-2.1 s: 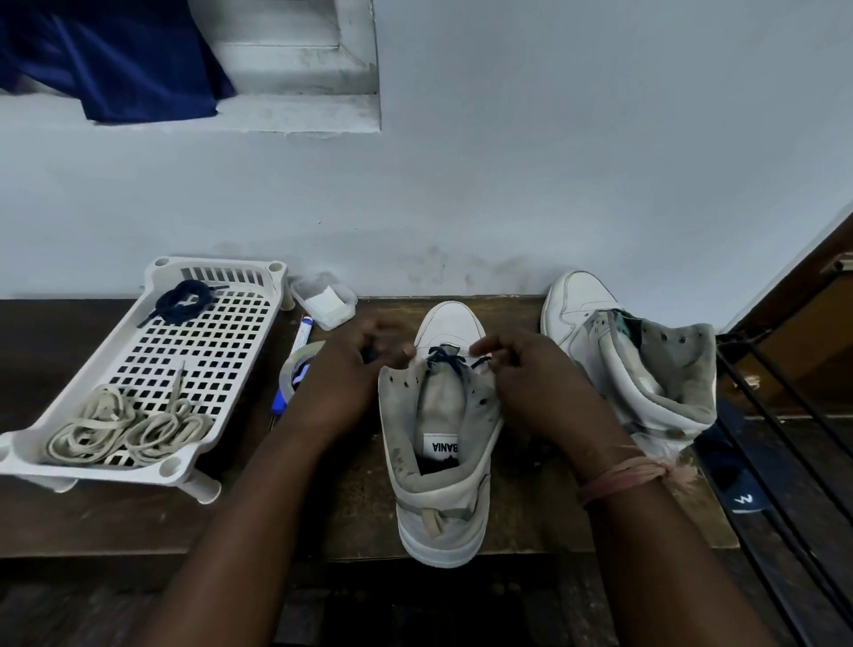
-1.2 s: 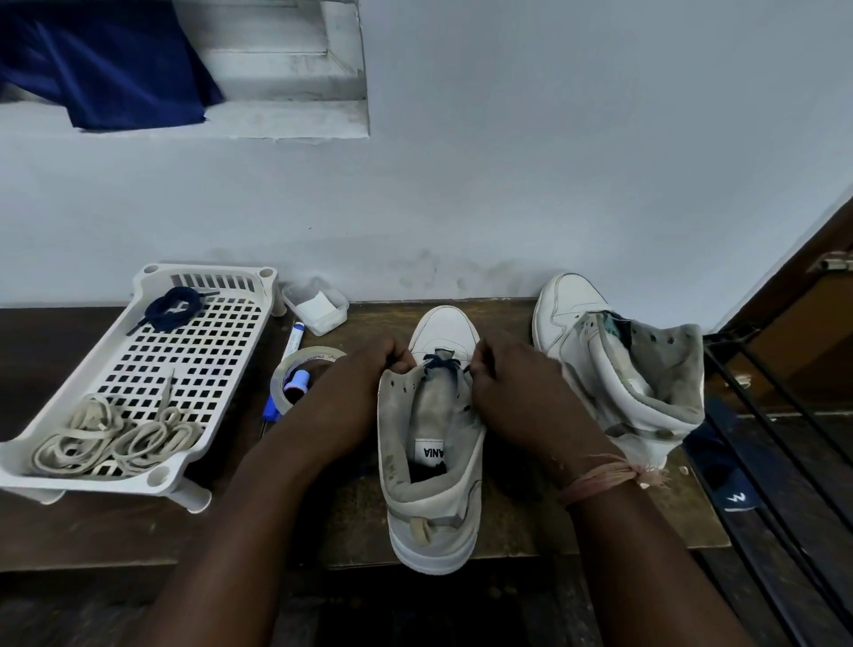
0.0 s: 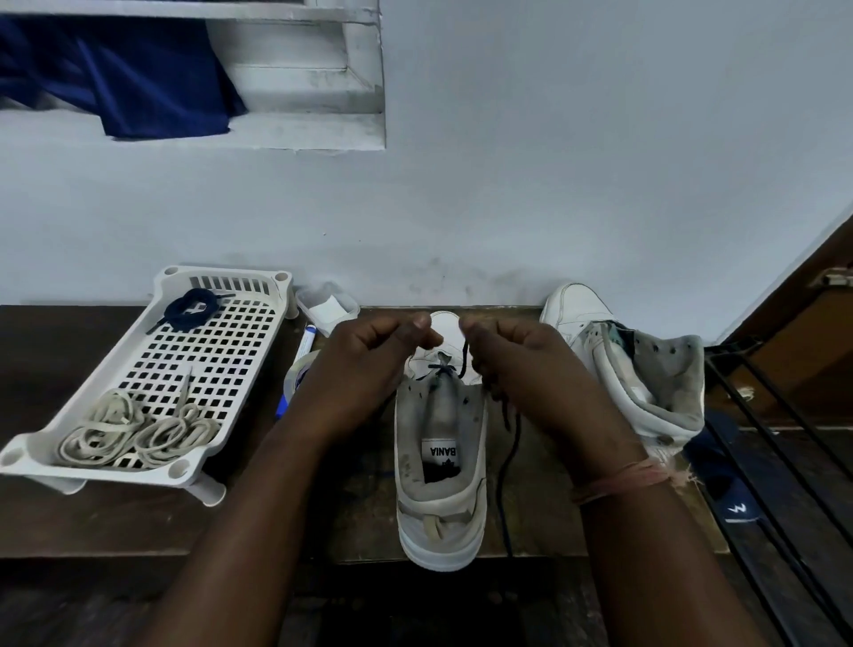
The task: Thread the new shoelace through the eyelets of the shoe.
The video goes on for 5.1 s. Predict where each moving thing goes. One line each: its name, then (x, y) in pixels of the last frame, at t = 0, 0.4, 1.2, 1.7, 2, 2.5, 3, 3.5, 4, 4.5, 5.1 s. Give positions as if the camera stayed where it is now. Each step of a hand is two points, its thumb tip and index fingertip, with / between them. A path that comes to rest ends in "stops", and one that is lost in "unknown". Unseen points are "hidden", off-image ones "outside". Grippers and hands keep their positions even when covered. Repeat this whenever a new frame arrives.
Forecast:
navy blue shoelace: (462, 365) (466, 413) (453, 353) (441, 361) (438, 368) (436, 363) (440, 362) (440, 361) (442, 361) (449, 370) (444, 363)
left hand: (423, 313)/(438, 336) (476, 355)/(478, 343) (407, 329)/(404, 323) (445, 338)/(432, 349) (436, 379)/(431, 381) (405, 396)/(420, 390) (412, 389)/(428, 383) (409, 383)/(425, 381) (424, 385)/(433, 388) (423, 369)/(429, 388) (423, 379)/(419, 385)
right hand: (463, 314)/(472, 363) (501, 268)/(474, 244) (482, 335)/(500, 347) (455, 341)/(442, 340) (446, 366)/(447, 375) (446, 370)/(446, 383) (448, 377)/(445, 387) (438, 373)/(434, 378) (435, 378)/(428, 378) (458, 381)/(467, 373) (444, 376)/(446, 373)

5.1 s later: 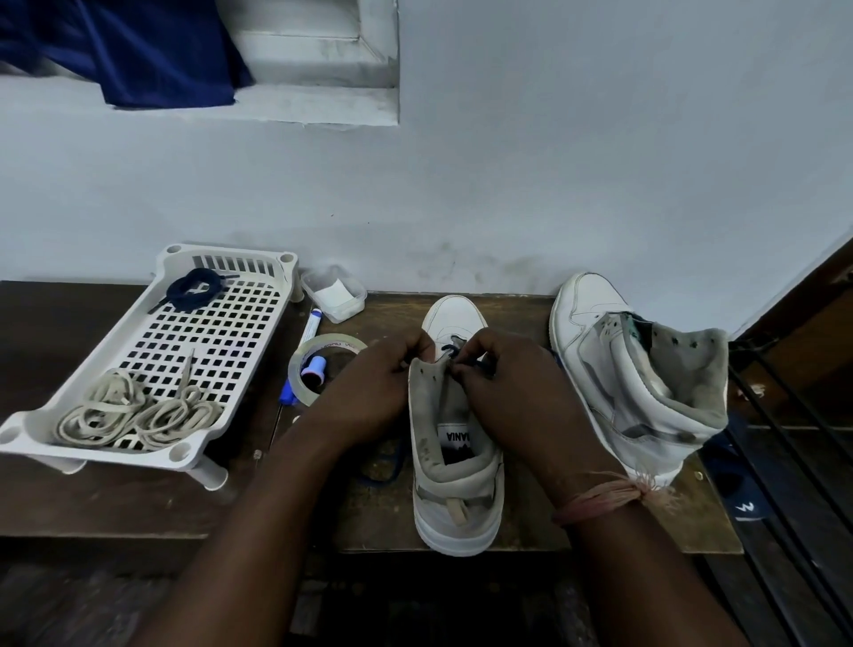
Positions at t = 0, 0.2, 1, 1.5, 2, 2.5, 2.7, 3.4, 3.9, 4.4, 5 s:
navy blue shoelace: (454, 351) (446, 358) (426, 352) (375, 418) (401, 340) (383, 411) (389, 411) (428, 341) (416, 351) (424, 311) (459, 356)
left hand: (433, 367)/(428, 374) (394, 338)/(406, 356) (397, 310)/(392, 345) (399, 344)/(380, 388) (363, 291)/(353, 255) (402, 329)/(401, 332) (419, 367)/(420, 364) (398, 307)/(404, 307) (415, 300)/(437, 251) (326, 264)/(354, 287) (464, 325)/(474, 284)
right hand: (455, 365)/(456, 362) (458, 376)/(464, 363) (451, 365)/(487, 349) (471, 367)/(486, 357) (474, 364)/(484, 356) (484, 370)/(483, 361) (485, 373)/(483, 362) (461, 338)/(475, 354) (443, 297)/(424, 339) (583, 271)/(560, 275) (471, 330)/(446, 335)

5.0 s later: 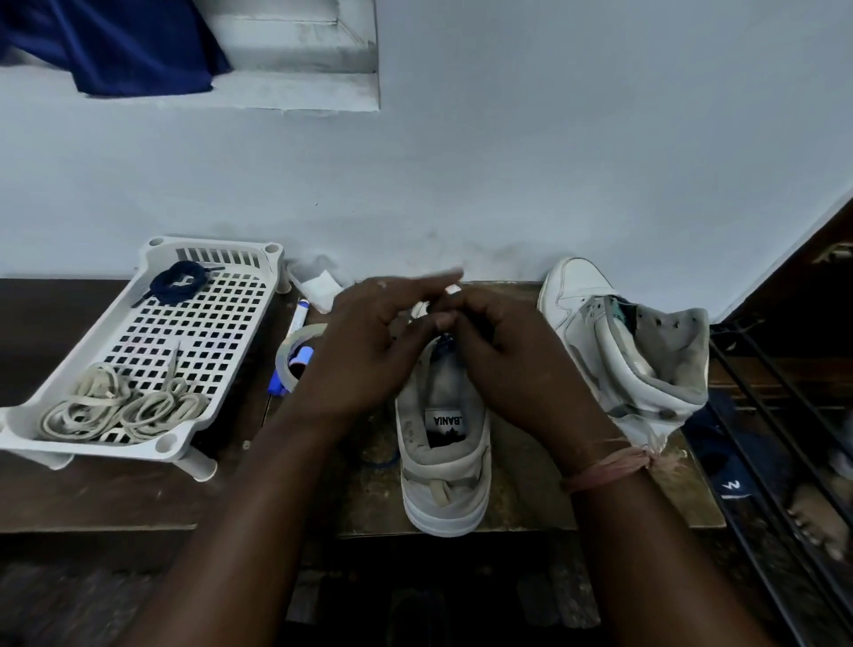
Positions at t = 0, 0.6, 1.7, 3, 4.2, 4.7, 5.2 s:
navy blue shoelace: (444, 341) (442, 322) (454, 341) (450, 346) (444, 339) (457, 343) (448, 343)
left hand: (448, 310)/(458, 269) (419, 306)/(429, 293) (453, 342)/(456, 341) (455, 357)/(431, 343) (445, 344)/(415, 343) (442, 347)/(415, 339) (441, 350)/(429, 349)
right hand: (455, 315)/(431, 321) (462, 308)/(456, 309) (473, 364)/(473, 371) (513, 327)/(501, 342) (484, 327)/(486, 365) (528, 279)/(546, 310) (481, 352)/(480, 361)

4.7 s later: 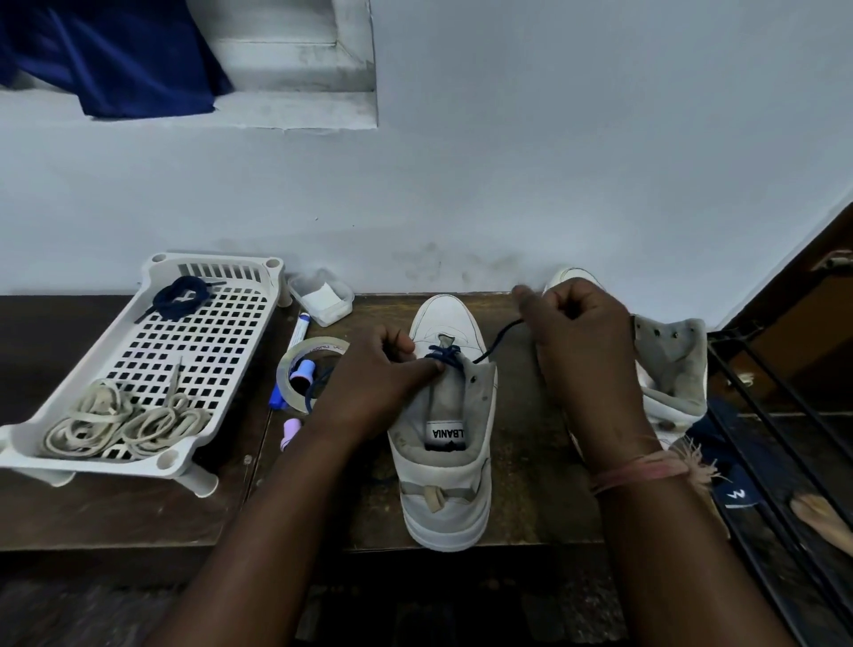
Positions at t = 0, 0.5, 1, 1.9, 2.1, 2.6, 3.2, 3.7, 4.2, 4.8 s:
navy blue shoelace: (456, 355) (447, 355) (446, 353) (443, 353) (442, 353) (438, 351) (467, 359) (437, 338) (440, 341) (436, 348)
left hand: (441, 359)/(415, 351) (440, 362)/(428, 361) (396, 322)/(411, 369) (426, 347)/(413, 365) (415, 345)/(396, 362) (411, 307)/(392, 333) (453, 321)/(464, 308) (347, 303)/(370, 301) (420, 323)/(416, 316) (439, 317)/(417, 344)
right hand: (525, 291)/(544, 322) (480, 363)/(479, 372) (498, 350)/(499, 304) (475, 345)/(487, 381) (493, 347)/(505, 379) (455, 317)/(456, 366) (522, 252)/(489, 250) (526, 297)/(501, 306) (475, 316)/(515, 297) (448, 322)/(447, 324)

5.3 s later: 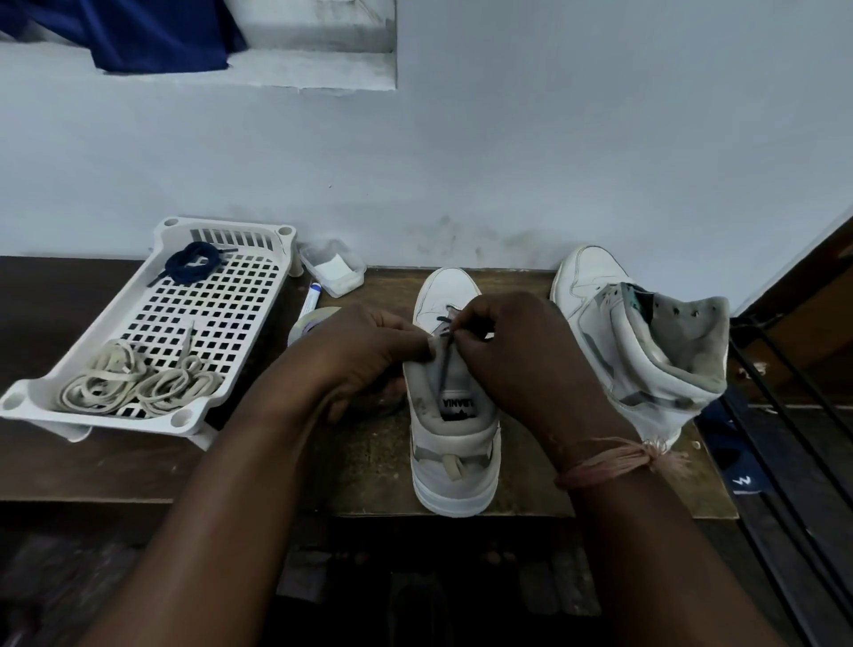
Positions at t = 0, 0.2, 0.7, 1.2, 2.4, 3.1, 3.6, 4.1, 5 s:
navy blue shoelace: (448, 324) (447, 323) (452, 316) (458, 312) (415, 310) (412, 315) (402, 344) stops
left hand: (434, 348)/(435, 354) (413, 360)/(431, 354) (424, 349)/(441, 342) (423, 324)/(443, 335) (387, 269)/(391, 295) (385, 266)/(386, 308) (360, 273)/(351, 305) (419, 326)/(408, 336) (413, 243)/(440, 244)
right hand: (462, 329)/(447, 332) (467, 331)/(456, 332) (463, 328)/(455, 332) (454, 331)/(447, 327) (480, 346)/(501, 335) (480, 345)/(500, 336) (488, 349)/(503, 336) (477, 335)/(496, 336) (419, 279)/(430, 301)

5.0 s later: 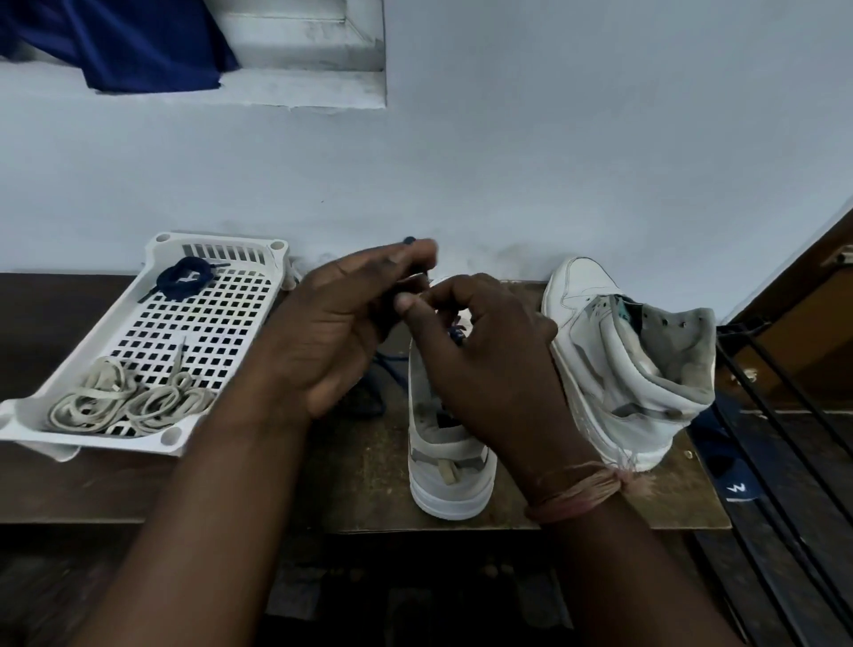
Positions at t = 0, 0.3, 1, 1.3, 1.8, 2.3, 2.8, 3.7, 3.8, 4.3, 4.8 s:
navy blue shoelace: (393, 358) (421, 313) (446, 312) (450, 306) (459, 330) (455, 325) (456, 326) (452, 326) (452, 325) (479, 333) (481, 330)
left hand: (403, 259)/(430, 259) (379, 248)/(394, 240) (416, 277)/(425, 264) (411, 289)/(427, 282) (471, 309)/(481, 300) (451, 336)/(454, 338) (464, 345)/(464, 348) (450, 345)/(456, 356) (452, 346)/(458, 355) (450, 348)/(430, 316) (436, 337)/(417, 359)
right hand: (410, 295)/(421, 316) (455, 273)/(444, 305) (486, 295)/(462, 288) (486, 303)/(479, 307) (478, 304)/(476, 307) (475, 357)/(478, 375) (479, 359)/(471, 369) (470, 350)/(468, 358) (469, 350)/(469, 363) (626, 238)/(615, 236) (567, 256)/(543, 263)

